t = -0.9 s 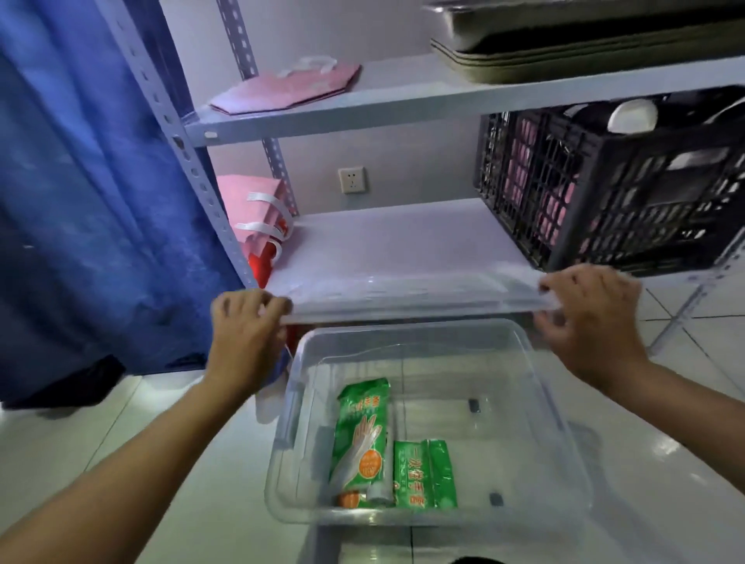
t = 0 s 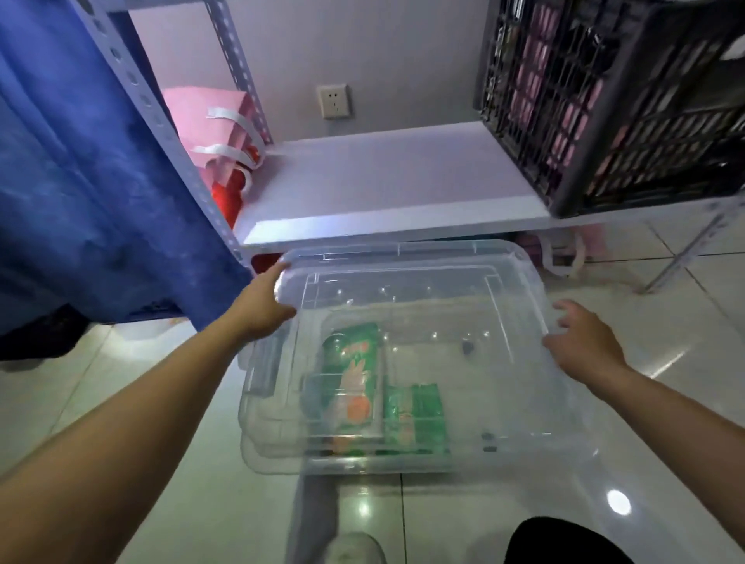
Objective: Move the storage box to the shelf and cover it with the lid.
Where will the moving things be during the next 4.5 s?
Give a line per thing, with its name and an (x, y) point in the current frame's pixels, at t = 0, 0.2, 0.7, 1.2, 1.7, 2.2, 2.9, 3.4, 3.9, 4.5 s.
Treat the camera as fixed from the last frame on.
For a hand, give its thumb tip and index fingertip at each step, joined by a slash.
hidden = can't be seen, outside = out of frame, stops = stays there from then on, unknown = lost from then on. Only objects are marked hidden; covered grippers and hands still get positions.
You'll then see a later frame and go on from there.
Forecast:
clear plastic lid: (405, 345) (406, 349) (405, 359) (401, 360) (401, 361) (404, 349) (407, 98) (389, 78) (384, 34) (380, 33)
clear plastic storage box: (410, 372) (410, 372) (410, 372) (404, 381) (403, 384) (409, 384) (416, 159) (392, 143) (389, 109) (384, 104)
left hand: (292, 313)/(291, 266) (282, 332)/(277, 308) (274, 361)/(269, 350) (268, 361)/(265, 349) (267, 374)/(264, 364) (253, 426)/(262, 400) (131, 229)/(171, 226) (214, 197)/(152, 138) (251, 104)/(227, 75) (267, 95)/(261, 65)
right hand: (546, 338)/(549, 308) (550, 349)/(552, 317) (550, 363)/(575, 341) (544, 361)/(554, 353) (551, 373)/(568, 365) (577, 417)/(565, 384) (710, 167)/(669, 122) (568, 179)/(644, 97) (531, 80)/(544, 52) (479, 120)/(527, 37)

